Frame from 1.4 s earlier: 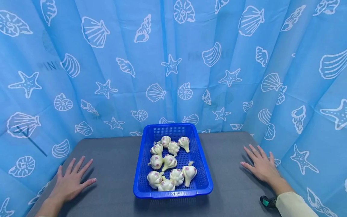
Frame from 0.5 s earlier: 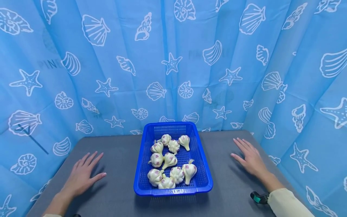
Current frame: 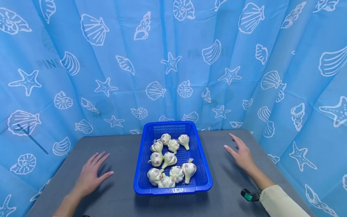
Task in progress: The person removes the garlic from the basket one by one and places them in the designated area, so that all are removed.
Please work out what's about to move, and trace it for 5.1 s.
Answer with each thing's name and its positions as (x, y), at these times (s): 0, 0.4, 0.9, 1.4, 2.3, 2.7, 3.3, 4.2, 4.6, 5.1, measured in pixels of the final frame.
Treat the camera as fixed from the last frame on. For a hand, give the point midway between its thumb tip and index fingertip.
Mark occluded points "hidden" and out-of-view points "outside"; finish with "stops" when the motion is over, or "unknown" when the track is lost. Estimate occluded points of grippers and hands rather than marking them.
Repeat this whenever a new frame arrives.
left hand: (114, 163) (118, 159) (125, 158) (133, 158) (142, 158) (144, 158) stops
right hand: (230, 140) (226, 137) (219, 132) (210, 128) (195, 124) (188, 125) (178, 130) (174, 142) (173, 145) (173, 147)

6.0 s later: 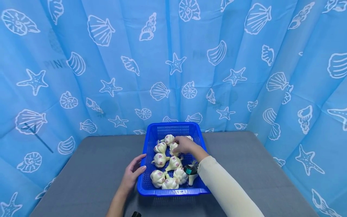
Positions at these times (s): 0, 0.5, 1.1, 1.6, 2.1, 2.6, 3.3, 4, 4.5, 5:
white garlic bulb with purple streaks: (175, 148) (177, 146) (182, 147) (191, 142) (206, 141) (213, 141) (215, 143) (214, 144) (214, 142) (213, 141)
right hand: (176, 148) (177, 145) (183, 147) (193, 141) (208, 139) (217, 140) (221, 144) (219, 144) (219, 142) (218, 141)

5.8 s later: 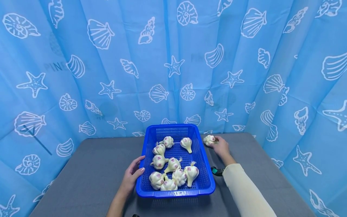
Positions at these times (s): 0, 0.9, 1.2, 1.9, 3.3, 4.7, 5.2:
right hand: (217, 141) (218, 142) (218, 144) (216, 140) (196, 131) (185, 132) (181, 140)

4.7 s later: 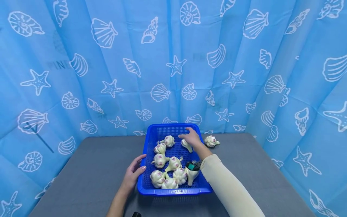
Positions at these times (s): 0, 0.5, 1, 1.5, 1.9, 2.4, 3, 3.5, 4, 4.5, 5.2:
white garlic bulb with long stem: (186, 143) (183, 144) (180, 147) (177, 147) (175, 147) (176, 147) (178, 149) (185, 148) (191, 149) (198, 145) (206, 140)
right hand: (186, 132) (183, 140) (179, 147) (176, 147) (174, 146) (175, 146) (177, 148) (184, 146) (191, 147) (199, 143) (209, 140)

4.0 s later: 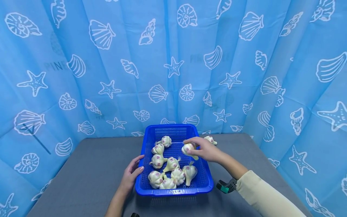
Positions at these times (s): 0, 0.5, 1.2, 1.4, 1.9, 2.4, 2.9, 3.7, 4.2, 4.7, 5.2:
white garlic bulb with long stem: (189, 149) (195, 145) (203, 140) (206, 139) (212, 140) (217, 142) (223, 144) (224, 144) (224, 143) (223, 140) (220, 138)
right hand: (189, 147) (197, 143) (206, 140) (208, 139) (214, 139) (220, 139) (226, 142) (230, 145) stops

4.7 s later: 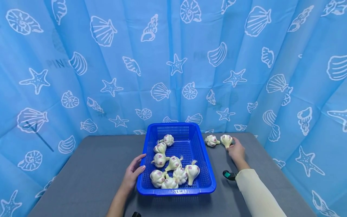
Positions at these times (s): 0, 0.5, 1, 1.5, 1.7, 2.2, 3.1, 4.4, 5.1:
right hand: (235, 144) (233, 143) (231, 141) (225, 136) (221, 134) (211, 128) (199, 126) (177, 142) (173, 155)

